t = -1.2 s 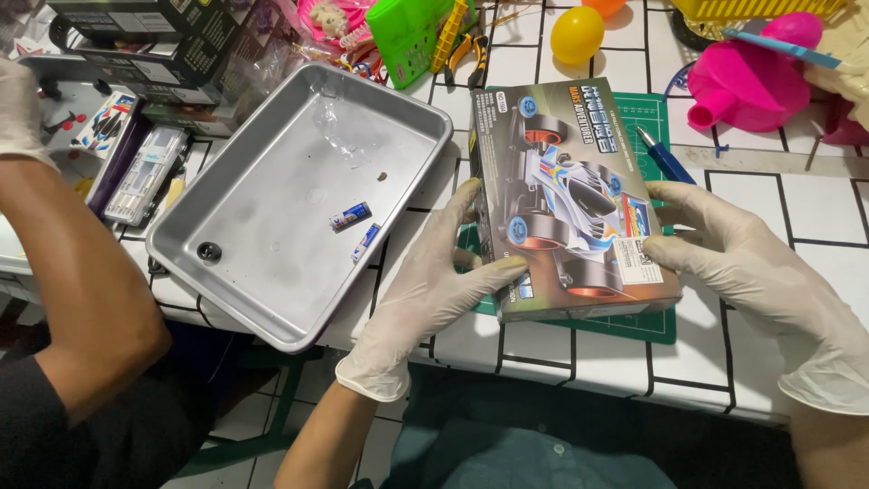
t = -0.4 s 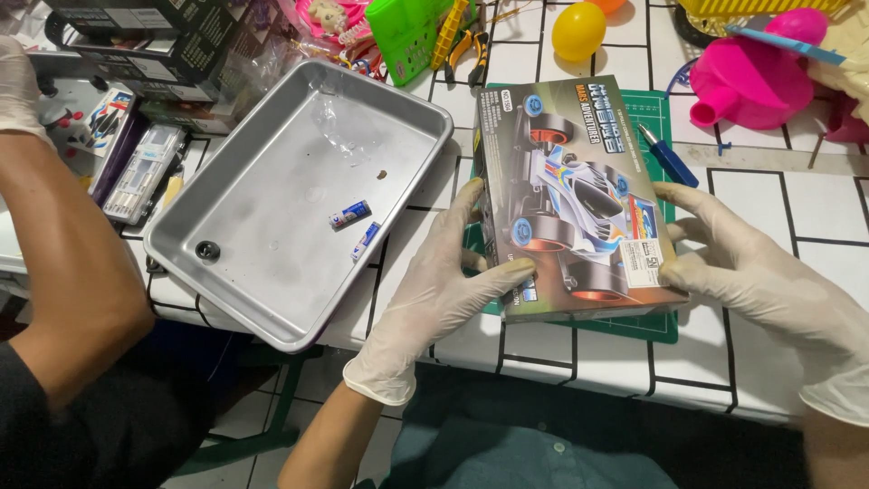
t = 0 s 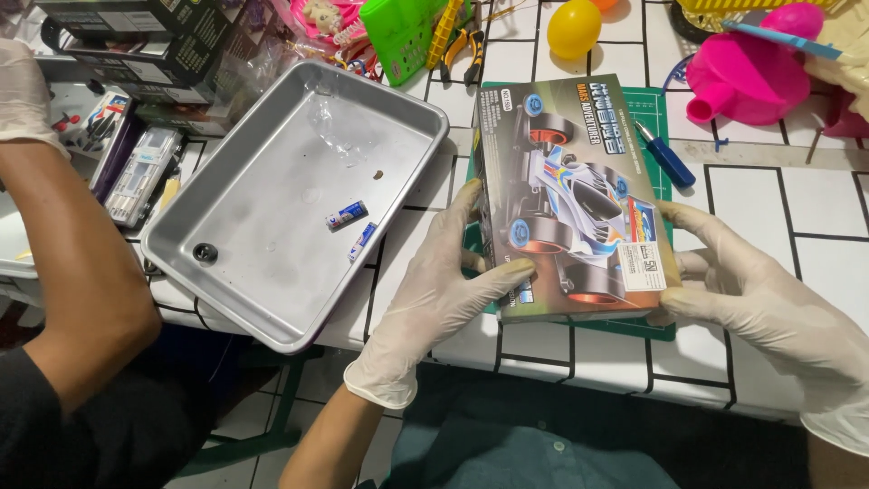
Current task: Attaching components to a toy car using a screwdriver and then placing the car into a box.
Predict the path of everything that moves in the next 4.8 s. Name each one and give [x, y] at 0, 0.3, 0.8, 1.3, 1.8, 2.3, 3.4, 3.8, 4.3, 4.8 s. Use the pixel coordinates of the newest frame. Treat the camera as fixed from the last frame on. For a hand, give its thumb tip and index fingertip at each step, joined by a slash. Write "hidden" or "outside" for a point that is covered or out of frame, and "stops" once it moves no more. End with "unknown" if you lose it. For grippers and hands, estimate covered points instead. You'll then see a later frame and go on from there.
toy race car box: [574, 193] [573, 193] [573, 194] [573, 196] [563, 199] [565, 203] [561, 209] [573, 210] stops
left hand: [530, 263]/[476, 181] [530, 261]/[478, 181] [527, 288]/[476, 181] [529, 289]/[480, 179] [493, 113]/[455, 75] [534, 75]/[492, 111] [541, 80]/[497, 85] [549, 94]/[500, 101] [546, 98]/[501, 103] [545, 110]/[507, 96]
right hand: [653, 291]/[652, 200] [657, 290]/[646, 207] [668, 284]/[652, 211] [665, 291]/[645, 215] [689, 173]/[684, 129] [578, 85]/[573, 97] [588, 89]/[577, 91] [593, 91]/[582, 92] [593, 99]/[583, 99] [592, 107]/[578, 110]

